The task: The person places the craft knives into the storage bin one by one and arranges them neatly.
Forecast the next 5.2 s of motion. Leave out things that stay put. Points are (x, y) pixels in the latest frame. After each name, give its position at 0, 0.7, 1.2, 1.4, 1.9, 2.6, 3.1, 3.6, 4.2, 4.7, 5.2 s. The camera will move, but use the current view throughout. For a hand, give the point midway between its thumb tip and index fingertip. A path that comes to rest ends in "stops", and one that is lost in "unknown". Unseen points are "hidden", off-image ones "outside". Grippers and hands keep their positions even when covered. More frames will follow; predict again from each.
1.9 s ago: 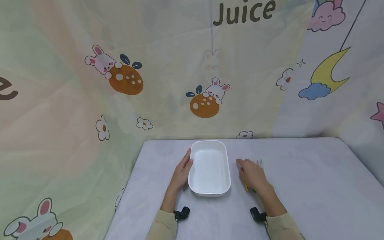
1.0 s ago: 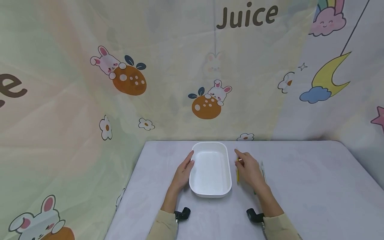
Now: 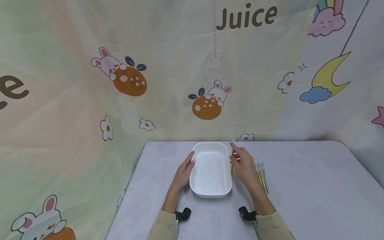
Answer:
gold craft knife: (232, 162) (228, 159) (220, 160) (216, 162) (210, 164) (206, 169) (206, 172) (205, 176) (203, 179) (200, 180) (199, 179)
right hand: (233, 150) (229, 148) (220, 151) (217, 153) (209, 155) (205, 162) (204, 166) (202, 170) (201, 174) (200, 176) (202, 169)

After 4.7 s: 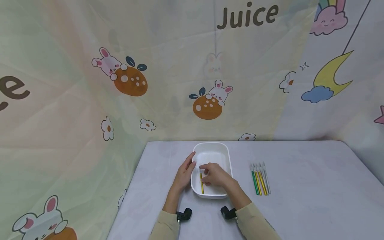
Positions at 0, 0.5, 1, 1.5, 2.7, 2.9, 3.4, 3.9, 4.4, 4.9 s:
right hand: (201, 176) (203, 169) (208, 158) (219, 154) (233, 154) (235, 154) (240, 154) (243, 157) (248, 161) (249, 165)

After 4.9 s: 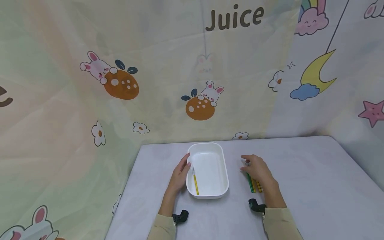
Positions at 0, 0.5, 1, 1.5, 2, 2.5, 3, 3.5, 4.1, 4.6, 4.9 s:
green craft knife: (250, 179) (250, 179) (249, 180) (244, 178) (243, 176) (241, 173) (239, 170) (236, 164) (232, 162) (231, 159) (228, 159)
right hand: (243, 164) (242, 166) (241, 170) (240, 167) (240, 165) (239, 163) (237, 157) (236, 154) (232, 153) (232, 149) (229, 149)

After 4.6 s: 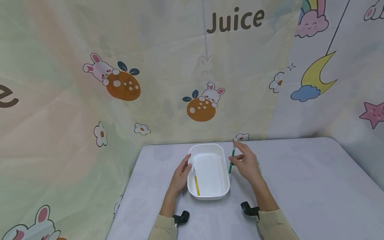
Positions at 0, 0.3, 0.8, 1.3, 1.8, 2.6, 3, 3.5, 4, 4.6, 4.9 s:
green craft knife: (232, 159) (229, 160) (219, 162) (212, 164) (207, 166) (204, 172) (200, 174) (202, 178) (202, 180) stops
right hand: (232, 150) (230, 150) (220, 153) (212, 156) (207, 158) (202, 165) (199, 167) (200, 172) (199, 175) (198, 178) (198, 179)

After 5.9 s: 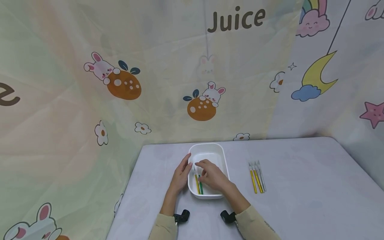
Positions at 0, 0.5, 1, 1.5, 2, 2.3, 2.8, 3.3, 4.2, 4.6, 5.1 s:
right hand: (198, 173) (200, 164) (206, 159) (210, 156) (217, 154) (219, 154) (223, 152) (228, 152) (236, 155) (238, 158) (244, 160)

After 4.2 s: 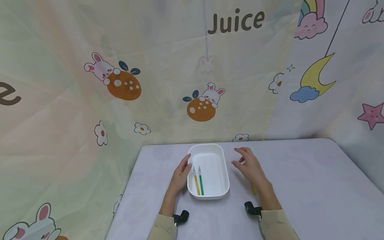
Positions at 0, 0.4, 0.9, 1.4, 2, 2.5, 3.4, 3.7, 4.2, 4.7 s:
gold craft knife: (253, 188) (253, 188) (253, 188) (253, 188) (247, 180) (246, 180) (247, 179) (246, 177) (246, 169) (243, 166)
right hand: (235, 156) (237, 159) (243, 161) (246, 163) (241, 171) (240, 172) (242, 168) (242, 166) (243, 157) (240, 155)

